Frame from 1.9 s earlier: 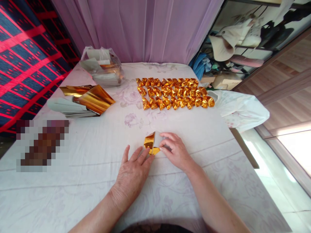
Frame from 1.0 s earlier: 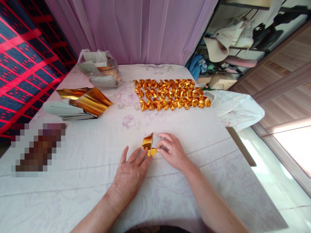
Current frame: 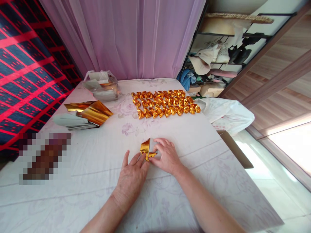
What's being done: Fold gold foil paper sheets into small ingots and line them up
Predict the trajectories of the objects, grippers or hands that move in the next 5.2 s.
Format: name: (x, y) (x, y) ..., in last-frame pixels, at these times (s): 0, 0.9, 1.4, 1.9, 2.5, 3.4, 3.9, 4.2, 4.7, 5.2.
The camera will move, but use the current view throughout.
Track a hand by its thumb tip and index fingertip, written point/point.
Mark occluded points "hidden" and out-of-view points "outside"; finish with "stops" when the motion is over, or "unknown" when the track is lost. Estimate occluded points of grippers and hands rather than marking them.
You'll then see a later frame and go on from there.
left hand: (144, 165)/(148, 163) (141, 159)/(143, 159) (141, 158)/(142, 156) (142, 158)/(142, 152) (146, 159)/(143, 151) (143, 157)/(142, 156) (145, 164)/(148, 154) stops
right hand: (150, 158)/(153, 153) (163, 150)/(155, 146) (157, 151)/(151, 150) (161, 151)/(152, 150) (157, 156)/(147, 151) (151, 152)/(151, 153) (151, 152)/(150, 153) (154, 151)/(150, 152) (154, 151)/(151, 152) (156, 152)/(153, 155)

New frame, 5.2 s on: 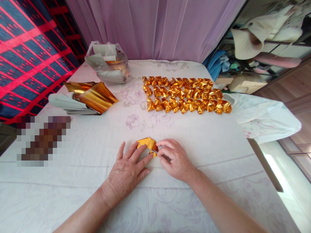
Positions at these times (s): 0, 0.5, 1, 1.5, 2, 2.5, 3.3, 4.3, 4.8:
left hand: (149, 168)/(153, 155) (150, 169)/(154, 155) (151, 169)/(154, 155) (150, 170)/(153, 154) (149, 167)/(153, 154) (149, 167)/(153, 153) (150, 169)/(156, 155) (144, 167)/(148, 160) (140, 167)/(144, 161)
right hand: (163, 155)/(159, 158) (163, 152)/(159, 154) (159, 152)/(158, 154) (160, 152)/(158, 154) (160, 151)/(158, 154) (158, 152)/(157, 154) stops

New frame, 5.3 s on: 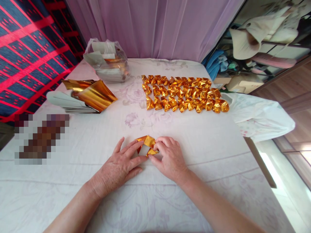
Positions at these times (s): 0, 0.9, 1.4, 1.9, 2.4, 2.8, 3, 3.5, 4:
left hand: (140, 166)/(146, 159) (139, 165)/(141, 159) (132, 154)/(137, 148) (136, 154)/(138, 149) (138, 152)/(139, 150) (138, 150)/(139, 149) (139, 152)/(141, 150) (140, 151)/(142, 147) (139, 147)/(139, 148)
right hand: (151, 154)/(154, 152) (160, 151)/(154, 150) (158, 150)/(155, 152) (156, 153)/(150, 151) (155, 155)/(149, 151) (156, 151)/(151, 149) (157, 150)/(151, 150) (157, 150)/(152, 150) (157, 145)/(154, 145)

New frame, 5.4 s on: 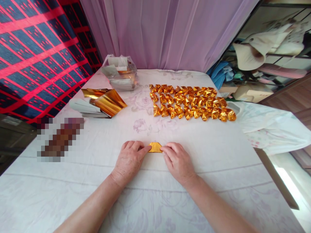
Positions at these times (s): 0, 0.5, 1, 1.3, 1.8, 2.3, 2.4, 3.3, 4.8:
left hand: (144, 152)/(151, 147) (144, 152)/(151, 147) (145, 154)/(152, 148) (148, 156)/(153, 148) (148, 156)/(153, 147) (150, 157)/(152, 144) (151, 157)/(152, 144) (149, 154)/(152, 142) unknown
right hand: (165, 152)/(159, 148) (156, 159)/(153, 147) (161, 154)/(158, 147) (160, 156)/(155, 145) (157, 158)/(154, 145) (157, 157)/(156, 143) (158, 157)/(156, 143) (160, 160)/(155, 150) (158, 157)/(159, 143)

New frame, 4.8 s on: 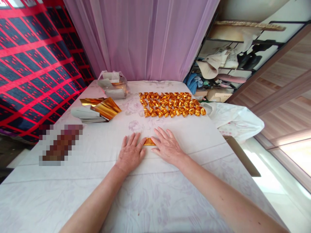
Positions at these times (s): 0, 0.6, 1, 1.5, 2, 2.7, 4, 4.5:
right hand: (152, 149)/(151, 138) (157, 144)/(154, 141) (152, 143)/(151, 144) (153, 143)/(151, 144) (151, 143)/(150, 144) (148, 143)/(150, 143) (156, 144)/(150, 143) (153, 144)/(150, 144)

